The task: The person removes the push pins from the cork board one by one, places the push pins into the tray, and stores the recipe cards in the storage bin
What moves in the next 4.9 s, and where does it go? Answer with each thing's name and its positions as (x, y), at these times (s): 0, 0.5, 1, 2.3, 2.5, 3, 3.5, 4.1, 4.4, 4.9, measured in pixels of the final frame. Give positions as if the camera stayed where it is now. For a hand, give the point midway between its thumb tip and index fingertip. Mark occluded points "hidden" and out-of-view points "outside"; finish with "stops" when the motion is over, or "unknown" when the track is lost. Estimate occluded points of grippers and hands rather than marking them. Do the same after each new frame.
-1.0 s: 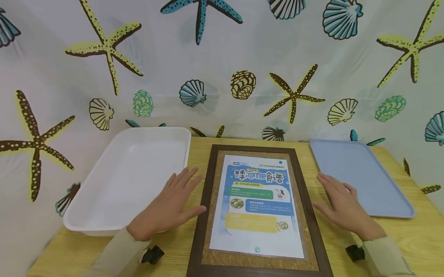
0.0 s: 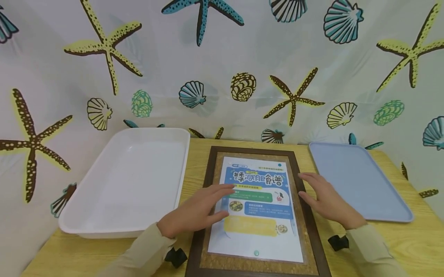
right hand: (279, 179) (269, 177) (252, 174) (226, 161) (226, 162) (222, 161) stops

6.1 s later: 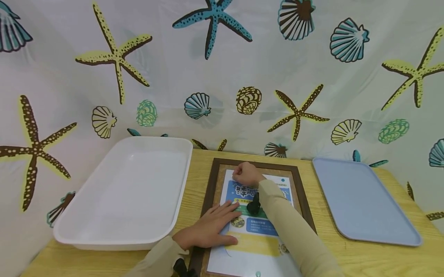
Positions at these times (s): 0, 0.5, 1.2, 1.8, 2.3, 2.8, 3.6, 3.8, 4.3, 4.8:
blue push pin: (234, 177) (234, 177) (234, 178) (234, 177) (237, 176) (247, 177) (257, 178) (257, 179) (268, 182) (283, 179)
right hand: (222, 173) (221, 174) (221, 174) (222, 173) (224, 172) (233, 173) (243, 175) (243, 176) (252, 177) (267, 175)

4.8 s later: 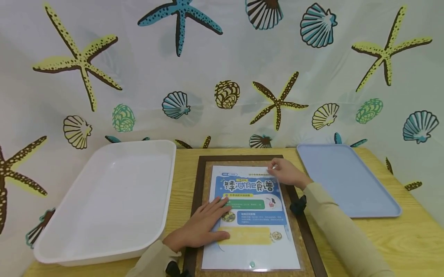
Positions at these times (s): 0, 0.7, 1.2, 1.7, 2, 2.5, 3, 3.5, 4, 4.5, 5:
blue push pin: (268, 170) (300, 168) (314, 169) (319, 170) (315, 173) hidden hidden hidden hidden hidden hidden
right hand: (253, 168) (280, 166) (293, 166) (298, 168) (297, 168) (290, 167) (279, 164) (272, 166) (267, 165) (259, 168) (255, 169)

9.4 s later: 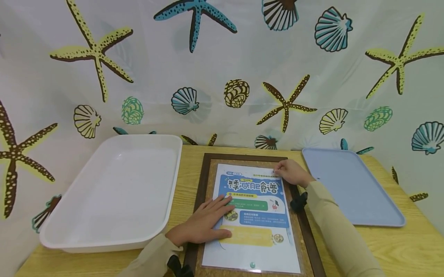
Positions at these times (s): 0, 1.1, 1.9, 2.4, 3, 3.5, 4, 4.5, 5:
teal-blue push pin: (275, 171) (289, 174) (306, 175) (316, 178) (322, 183) hidden hidden hidden hidden
right hand: (258, 169) (272, 170) (286, 172) (295, 175) (300, 178) (299, 177) (295, 178) (291, 179) (286, 181)

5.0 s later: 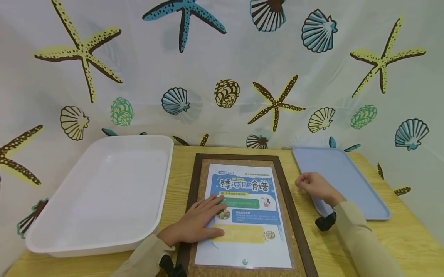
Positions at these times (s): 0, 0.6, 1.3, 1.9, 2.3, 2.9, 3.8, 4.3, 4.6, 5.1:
right hand: (277, 179) (273, 184) (267, 191) (259, 199) (251, 204) (246, 212) (239, 226) (237, 236) (236, 242) (234, 248)

